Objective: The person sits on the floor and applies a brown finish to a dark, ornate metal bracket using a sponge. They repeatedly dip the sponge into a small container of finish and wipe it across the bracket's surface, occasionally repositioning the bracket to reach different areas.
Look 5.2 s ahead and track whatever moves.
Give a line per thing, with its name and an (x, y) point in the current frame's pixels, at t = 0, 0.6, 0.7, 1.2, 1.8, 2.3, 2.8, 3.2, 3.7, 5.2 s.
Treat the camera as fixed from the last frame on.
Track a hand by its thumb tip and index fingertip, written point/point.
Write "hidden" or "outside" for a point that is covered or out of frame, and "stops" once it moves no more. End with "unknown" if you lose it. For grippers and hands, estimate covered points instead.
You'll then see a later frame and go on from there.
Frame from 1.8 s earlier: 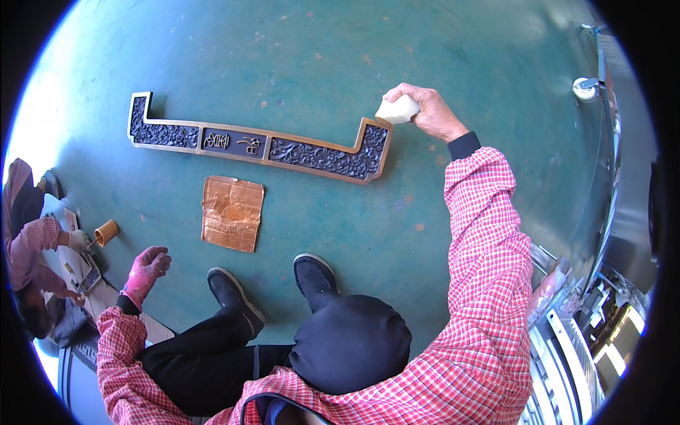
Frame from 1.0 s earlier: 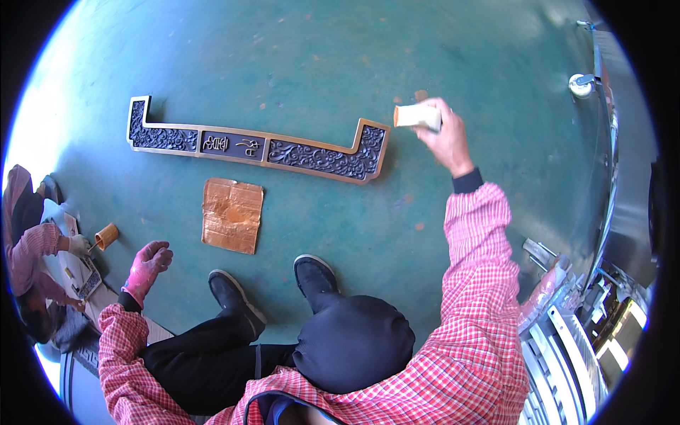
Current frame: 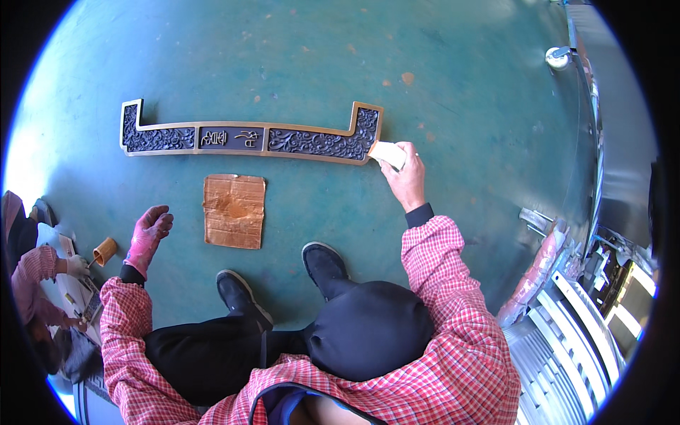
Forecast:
white sponge with brown-stained tip: (388, 154) (393, 150) (390, 154) (392, 157) (389, 159) (332, 196) (267, 220) (357, 193) (380, 162) (306, 142)
dark ornate metal bracket: (232, 138) (232, 138) (232, 138) (232, 138) (232, 138) (232, 138) (232, 138) (232, 138) (217, 158) (217, 166)
left hand: (164, 216)/(166, 207) (170, 212)/(173, 206) (171, 212)/(174, 206) (173, 211)/(177, 205) (176, 208)/(179, 203) (222, 216)/(206, 186) (229, 217)/(210, 189) (178, 159)/(164, 115) (165, 202)/(154, 165) (170, 230)/(129, 217)
right hand: (384, 162)/(397, 149) (388, 160)/(398, 148) (388, 159)/(398, 147) (385, 165)/(392, 153) (388, 167)/(393, 153) (336, 203)/(330, 186) (272, 228)/(270, 213) (346, 197)/(366, 189) (368, 163)/(390, 158) (304, 145)/(326, 131)

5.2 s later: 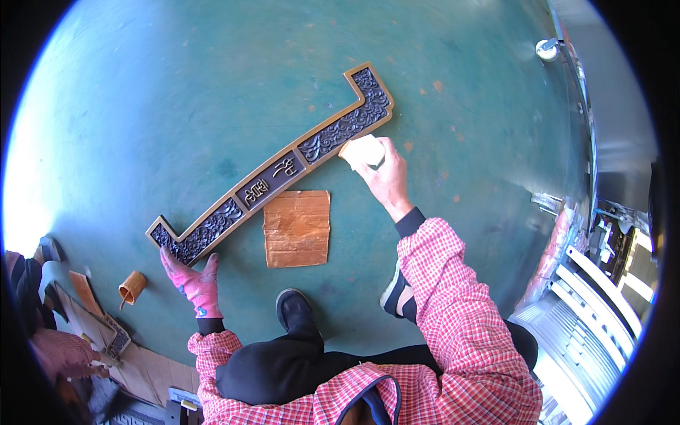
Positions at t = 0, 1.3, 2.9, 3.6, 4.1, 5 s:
white sponge with brown-stained tip: (362, 151) (388, 134) (335, 216) (293, 198) (280, 203) (294, 186)
dark ornate metal bracket: (270, 180) (277, 175) (283, 161) (285, 161) (285, 160) (286, 154)
left hand: (212, 255)/(162, 245) (186, 246)/(167, 249) (270, 264)/(253, 237) (186, 257)/(174, 249) (186, 253)/(180, 245) (186, 252)/(184, 239)
right hand: (361, 154)/(381, 139) (376, 140)/(396, 131) (331, 225)/(342, 209) (293, 203)/(306, 183) (278, 207)/(292, 190) (280, 197)/(297, 184)

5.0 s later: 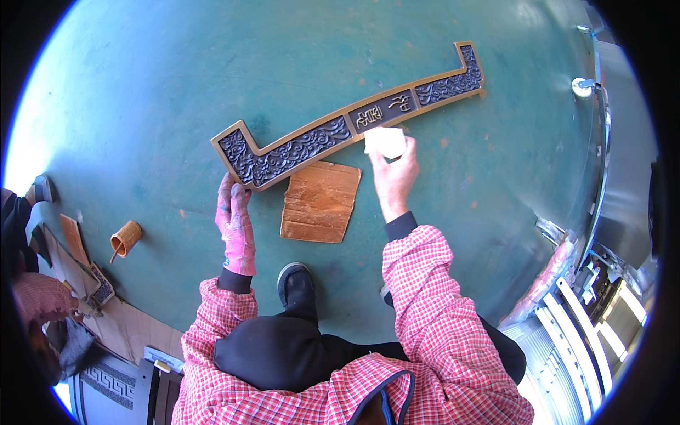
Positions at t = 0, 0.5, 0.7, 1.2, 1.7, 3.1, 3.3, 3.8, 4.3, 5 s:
white sponge with brown-stained tip: (385, 141) (360, 152) (300, 184) (288, 191) (278, 194) (376, 139) (364, 110) (372, 138) (332, 218) (438, 114)
left hand: (233, 188)/(229, 174) (224, 184)/(237, 168) (220, 187)/(235, 169) (211, 185)/(231, 168) (204, 187)/(226, 170) (209, 187)/(232, 173) (214, 188)/(236, 174) (218, 188)/(238, 176) (281, 230)/(270, 204) (267, 216)/(251, 200)
right hand: (367, 149)/(389, 140) (343, 160)/(365, 150) (302, 187)/(321, 170) (282, 196)/(300, 181) (272, 202)/(282, 188) (380, 140)/(374, 119) (372, 120)/(367, 100) (374, 143)/(369, 124) (334, 222)/(332, 207) (432, 125)/(440, 104)

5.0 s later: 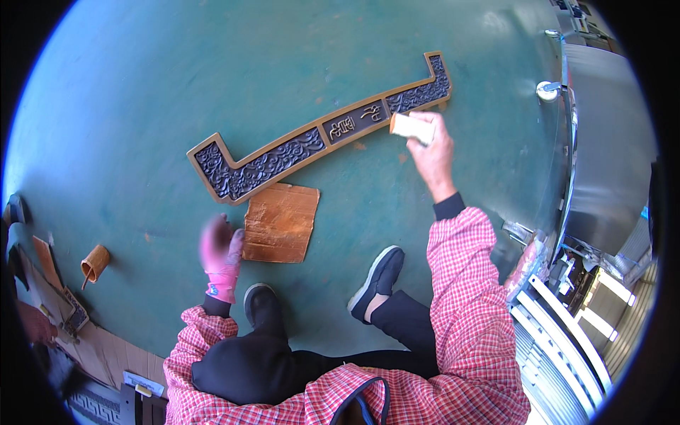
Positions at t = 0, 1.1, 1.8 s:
white sponge with brown-stained tip: (412, 127) (412, 141) (217, 159)
left hand: (242, 234)/(225, 218) (225, 219)/(217, 205) (259, 257)/(264, 255)
right hand: (406, 139)/(415, 118) (406, 151)/(412, 131) (232, 160)/(208, 151)

